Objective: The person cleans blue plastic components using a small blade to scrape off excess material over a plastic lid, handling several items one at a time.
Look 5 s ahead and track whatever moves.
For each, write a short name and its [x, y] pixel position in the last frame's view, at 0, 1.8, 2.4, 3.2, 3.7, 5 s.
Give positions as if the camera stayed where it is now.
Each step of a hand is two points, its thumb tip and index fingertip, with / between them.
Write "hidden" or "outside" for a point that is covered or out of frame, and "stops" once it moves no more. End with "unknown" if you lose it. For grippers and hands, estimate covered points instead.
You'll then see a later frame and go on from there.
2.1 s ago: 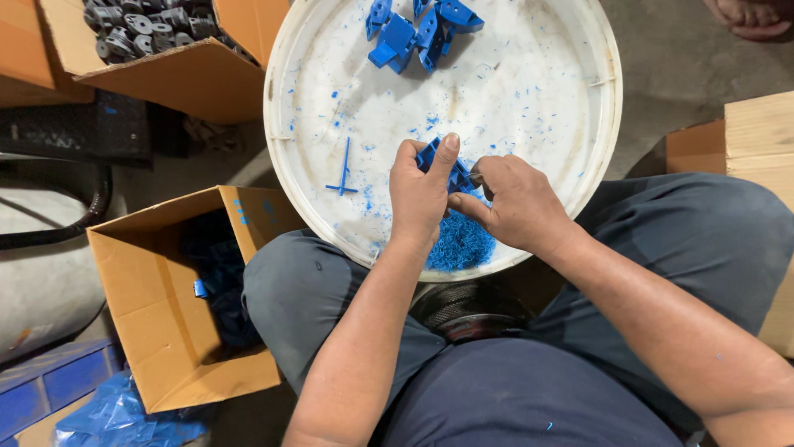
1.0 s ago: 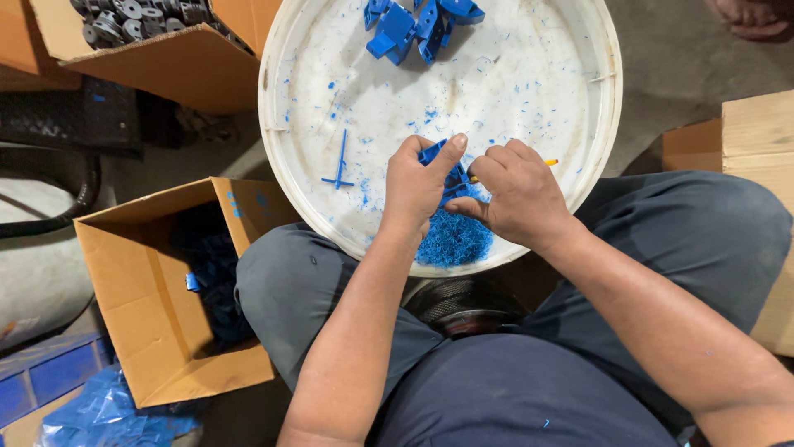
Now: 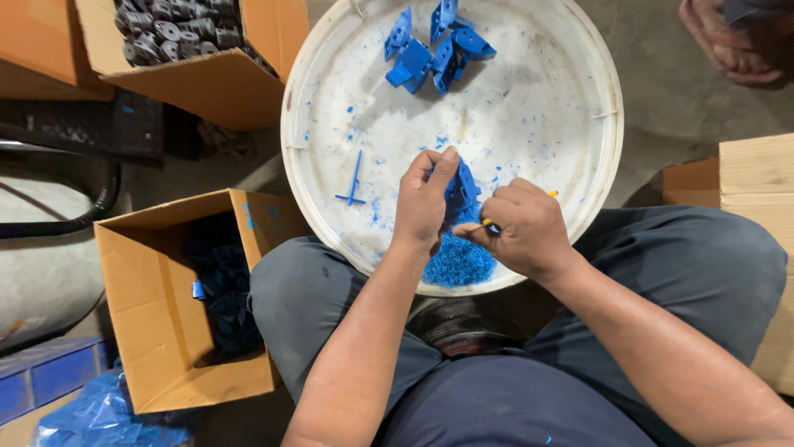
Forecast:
blue plastic housing: [460, 192] [439, 173] [442, 194] [438, 194] [439, 192] [406, 208]
yellow-handled craft knife: [489, 221] [496, 180] [457, 214] [457, 216] [459, 217] [454, 200]
left hand: [452, 154]/[452, 173] [427, 163]/[426, 163] [430, 174]/[425, 176] [423, 174]/[419, 180] [422, 172]/[417, 181] [396, 187]/[392, 187]
right hand: [456, 234]/[493, 219] [499, 197]/[487, 179] [464, 219]/[454, 217] [465, 233]/[458, 220] [463, 227]/[460, 215] [437, 225]/[441, 216]

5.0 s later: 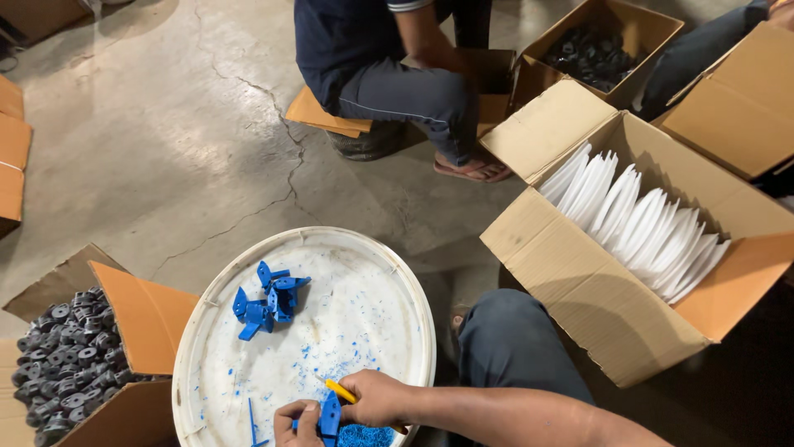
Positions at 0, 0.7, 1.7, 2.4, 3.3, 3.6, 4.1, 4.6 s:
blue plastic housing: [329, 416] [317, 421] [327, 408] [286, 418] [297, 408] [291, 410] [288, 409] [293, 398]
yellow-handled craft knife: [340, 391] [339, 392] [342, 371] [338, 352] [332, 386] [330, 389] [329, 388] [331, 396]
left hand: [310, 404]/[308, 406] [306, 406]/[302, 404] [314, 396]/[312, 385] [268, 409]/[274, 406] [281, 394]/[279, 395] [274, 397]/[274, 397] [272, 396]/[269, 396] [274, 391]/[275, 392]
right hand: [332, 423]/[340, 411] [340, 407]/[337, 394] [337, 394]/[347, 387] [346, 371]/[331, 356] [341, 401]/[317, 377] [343, 407]/[316, 375] [340, 405]/[314, 377] [350, 411]/[326, 397]

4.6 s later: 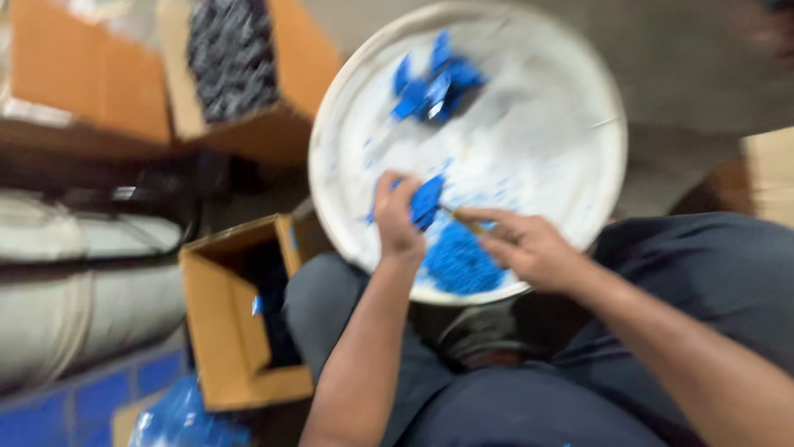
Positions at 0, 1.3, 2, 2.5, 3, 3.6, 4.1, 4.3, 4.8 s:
blue plastic housing: [426, 201] [438, 208] [434, 205] [505, 196] [487, 170] [453, 225] stops
yellow-handled craft knife: [468, 221] [460, 235] [473, 233] hidden hidden [476, 235] [476, 239] [476, 239] [474, 232]
left hand: [410, 185]/[412, 186] [425, 189]/[423, 192] [422, 187]/[419, 189] [485, 179]/[488, 174] [505, 201]/[485, 163] [472, 258]/[468, 211] [476, 263]/[473, 218] [481, 260]/[473, 219] [485, 244]/[469, 218]
right hand: [482, 245]/[461, 219] [479, 259]/[445, 224] [481, 251]/[454, 216] unknown

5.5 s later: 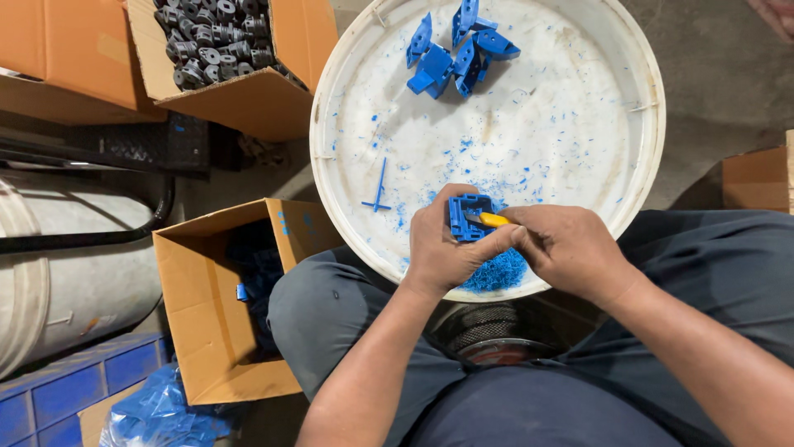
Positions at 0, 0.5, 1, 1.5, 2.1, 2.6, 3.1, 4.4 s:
left hand: [520, 232]/[480, 204] [509, 229]/[474, 193] [508, 249]/[487, 204] [508, 246]/[487, 204] [509, 245]/[487, 205] [508, 229]/[482, 196] [494, 233]/[478, 196] [498, 239]/[486, 200]
right hand: [511, 232]/[504, 213] [514, 221]/[507, 210] [511, 233]/[509, 221] [511, 232]/[510, 219] [510, 234]/[510, 219] [512, 219]/[508, 216] [511, 221]/[517, 225] [510, 226]/[522, 231]

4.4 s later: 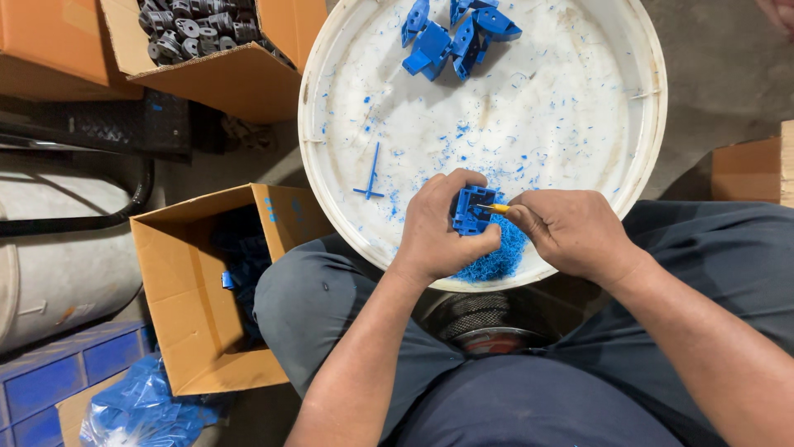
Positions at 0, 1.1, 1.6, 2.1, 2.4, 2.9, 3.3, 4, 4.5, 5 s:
blue plastic housing: [473, 211] [463, 199] [466, 203] [472, 207] [474, 210] [464, 197] [465, 201] stops
yellow-handled craft knife: [500, 209] [492, 198] [493, 199] [490, 202] [489, 208] [500, 191] [498, 203] stops
left hand: [493, 227]/[482, 186] [509, 214]/[475, 185] [508, 217]/[474, 183] [511, 221]/[479, 183] [504, 222]/[479, 187] stops
right hand: [505, 213]/[517, 218] [508, 212]/[495, 184] [506, 201]/[509, 220] [505, 205]/[509, 217] [504, 210]/[504, 217] [509, 202]/[508, 211] [502, 209]/[500, 200] [502, 212]/[499, 193] [501, 214]/[497, 194] [499, 212]/[499, 204]

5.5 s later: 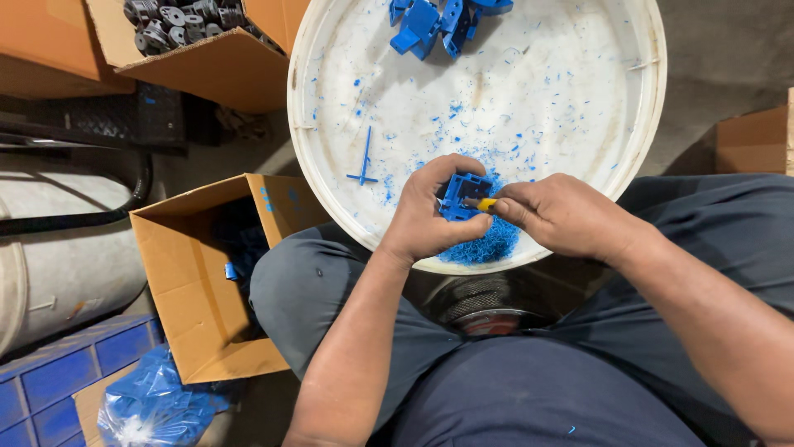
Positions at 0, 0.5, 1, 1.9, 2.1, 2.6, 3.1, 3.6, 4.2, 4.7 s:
right hand: [498, 209]/[496, 207] [495, 219]/[490, 201] [494, 212]/[497, 191] [495, 216]/[492, 190] [496, 211]/[492, 187] [496, 205]/[499, 197] [493, 213]/[497, 209] [496, 206]/[505, 201] [498, 205]/[503, 197] [502, 200]/[504, 193]

